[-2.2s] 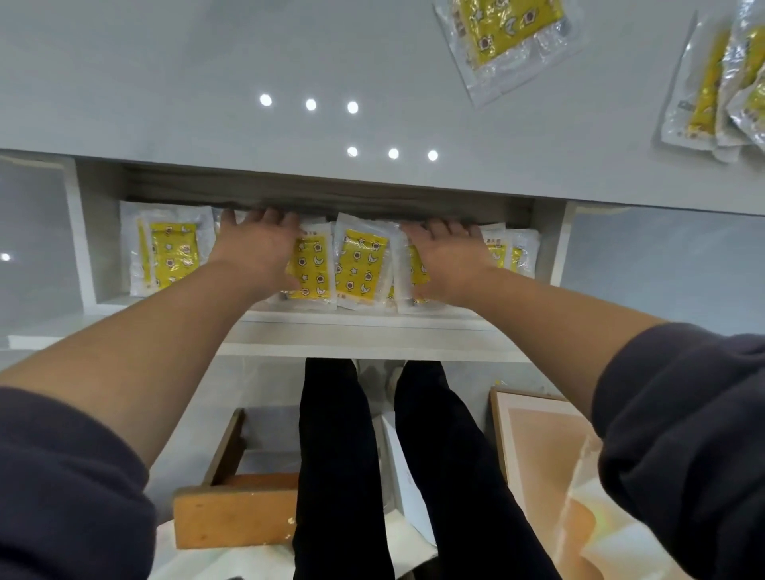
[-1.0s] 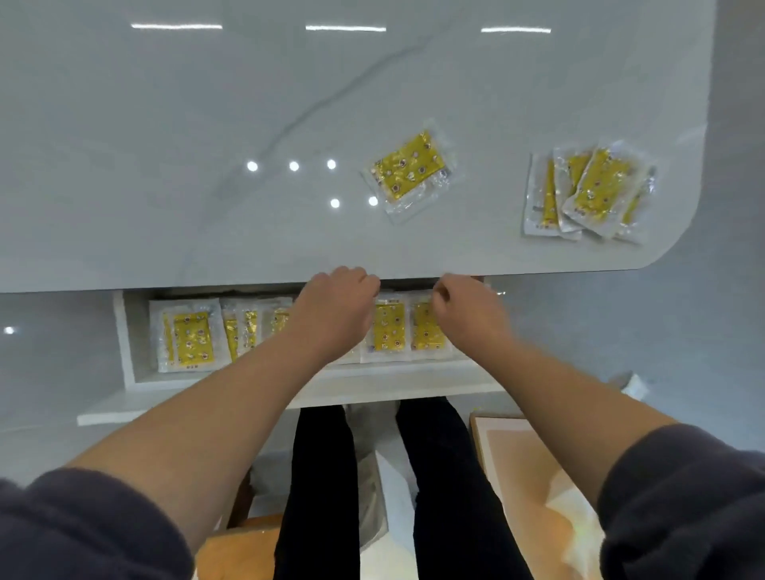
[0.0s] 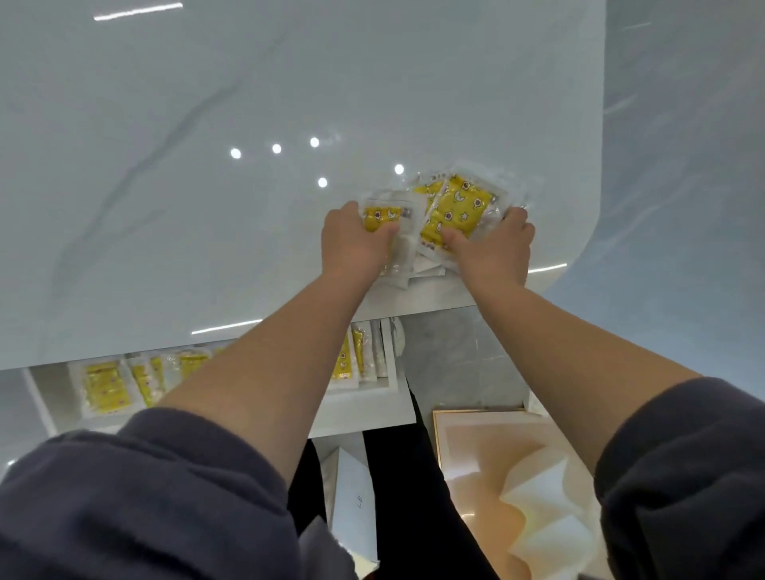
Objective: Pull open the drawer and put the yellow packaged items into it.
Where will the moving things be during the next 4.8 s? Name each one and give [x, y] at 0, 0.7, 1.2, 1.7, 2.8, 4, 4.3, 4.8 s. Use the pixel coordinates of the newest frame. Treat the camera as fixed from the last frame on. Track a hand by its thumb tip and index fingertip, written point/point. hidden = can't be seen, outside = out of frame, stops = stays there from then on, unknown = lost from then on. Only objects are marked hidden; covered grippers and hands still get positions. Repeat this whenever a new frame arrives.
yellow packet in clear wrapper: [385, 233] [226, 274] [183, 292] [192, 291] [103, 408] [101, 387] [85, 394] [84, 390]
yellow packet in clear wrapper: [426, 257] [278, 259] [222, 274] [228, 288] [140, 397] [131, 387] stops
small stack of yellow packets: [430, 197] [313, 230] [303, 237] [302, 236] [204, 380] [197, 374] [209, 378] [236, 367]
yellow packet in clear wrapper: [460, 210] [359, 223] [381, 211] [385, 204] stops
left hand: [394, 218]/[374, 219] [233, 246]/[219, 241] [173, 266]/[135, 257] [202, 272]/[189, 275] [117, 395]/[111, 389] [112, 376]/[99, 369] [83, 387]/[57, 370] [71, 395]/[55, 364]
right hand: [444, 224]/[500, 212] [353, 236]/[365, 225] [317, 243]/[343, 221] [292, 251]/[330, 228] [189, 385]/[207, 369] [205, 371]/[206, 372] [219, 374]/[218, 379] [237, 361]/[252, 331]

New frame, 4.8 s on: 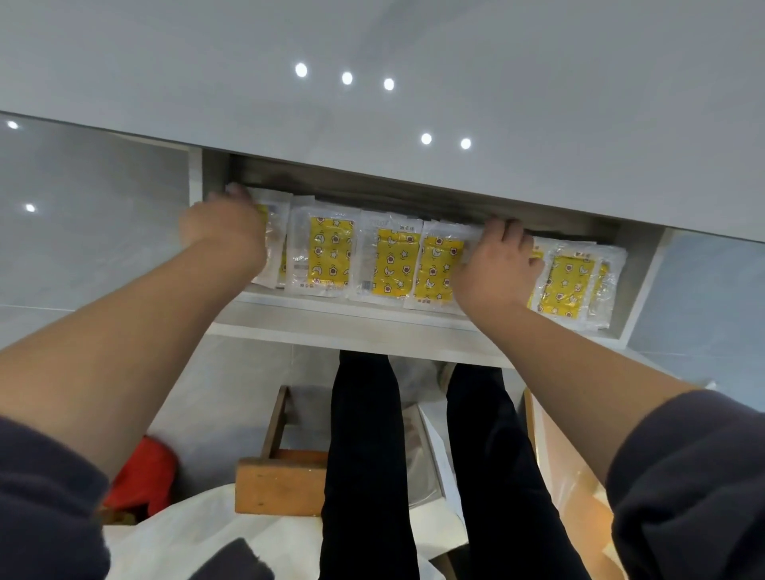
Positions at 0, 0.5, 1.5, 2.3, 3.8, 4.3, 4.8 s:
left hand: [242, 237]/[225, 190] [305, 245]/[290, 184] [317, 244]/[323, 192] [428, 249]/[417, 209] [627, 255]/[606, 246] outside outside
right hand: [465, 256]/[494, 223] [385, 263]/[394, 207] [337, 232]/[346, 196] [436, 243]/[442, 213] [693, 242]/[670, 252] outside outside

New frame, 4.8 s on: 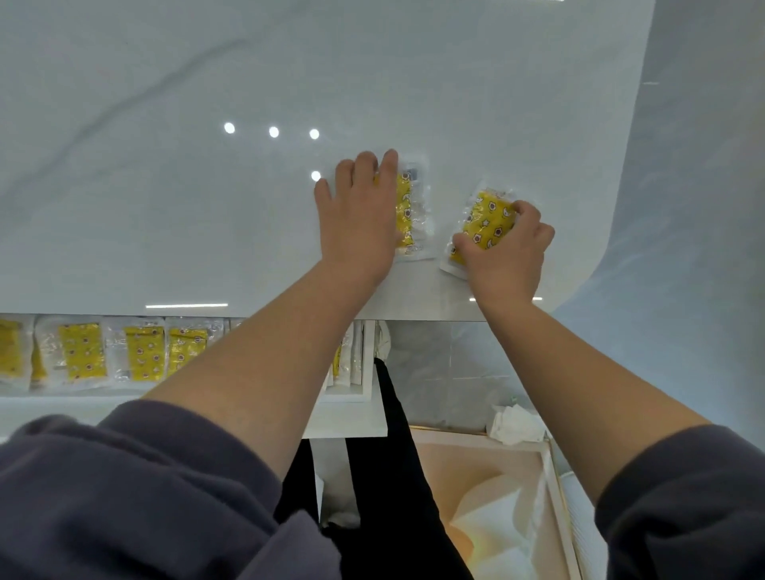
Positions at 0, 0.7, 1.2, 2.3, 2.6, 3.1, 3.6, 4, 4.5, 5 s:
yellow packet in clear wrapper: [400, 208] [393, 240] [332, 331] [270, 359] [269, 357] [266, 360] [267, 358] stops
yellow packet in clear wrapper: [484, 227] [460, 242] [379, 332] [317, 366] [324, 360] [325, 359] [322, 360] [321, 364] [315, 371] [321, 354]
left hand: [393, 234]/[385, 157] [376, 234]/[378, 201] [322, 326]/[338, 309] [282, 351]/[279, 308] [296, 317]/[295, 299] [298, 312]/[303, 304] [301, 316]/[299, 314] [269, 316]/[262, 296] [271, 328]/[267, 298] [262, 367]/[267, 306]
right hand: [457, 234]/[514, 203] [440, 249]/[490, 215] [380, 326]/[396, 316] [315, 340]/[316, 309] [320, 308]/[326, 305] [324, 307]/[326, 301] [322, 323]/[326, 323] [287, 328]/[305, 310] [295, 332]/[309, 298] [304, 372]/[306, 305]

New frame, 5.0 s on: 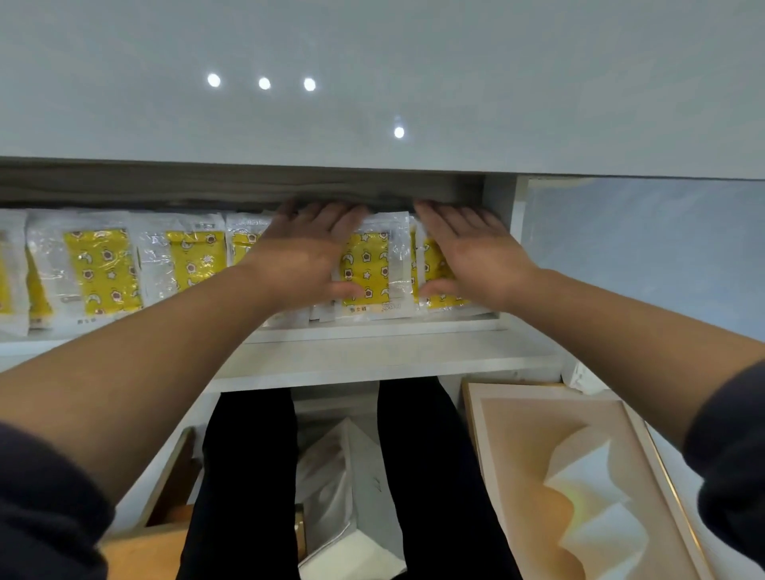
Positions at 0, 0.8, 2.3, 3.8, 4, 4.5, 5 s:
left hand: [364, 288]/[365, 202] [245, 210]/[232, 183] [60, 211]/[69, 189] [73, 300]/[40, 209] [170, 290]/[156, 207] [172, 282]/[157, 204] [168, 397]/[200, 328]
right hand: [418, 294]/[418, 199] [281, 213]/[294, 175] [106, 222]/[137, 190] [144, 259]/[175, 194] [180, 261]/[206, 205] [196, 269]/[217, 211] [298, 395]/[275, 333]

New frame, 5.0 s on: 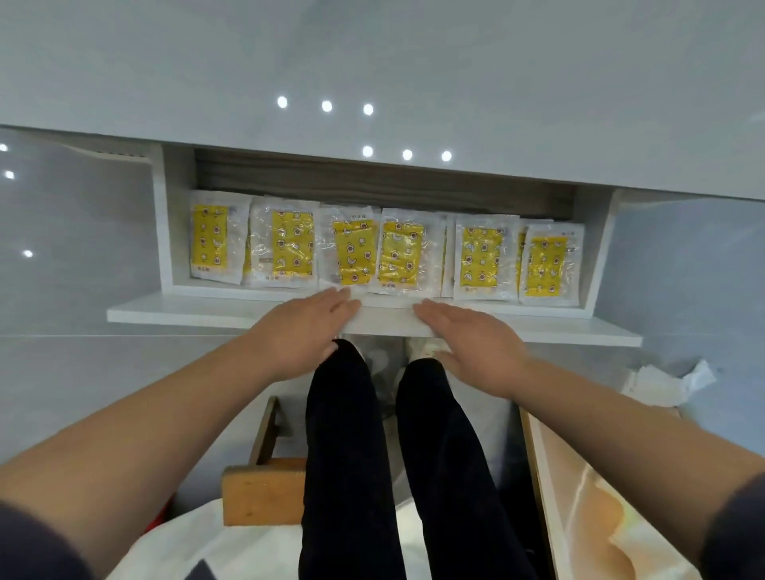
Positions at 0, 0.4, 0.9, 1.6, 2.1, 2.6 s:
white wooden drawer: [380, 263] [384, 248] [384, 226] [387, 193] [391, 173] hidden
left hand: [341, 337]/[365, 290] [321, 304]/[361, 275] [311, 271]/[357, 215] [339, 215]/[371, 88] [308, 134]/[373, 58] [368, 158]/[371, 43]
right hand: [432, 348]/[416, 300] [470, 317]/[431, 279] [478, 286]/[442, 229] [464, 229]/[449, 121] [511, 142]/[449, 93] [434, 177]/[422, 124]

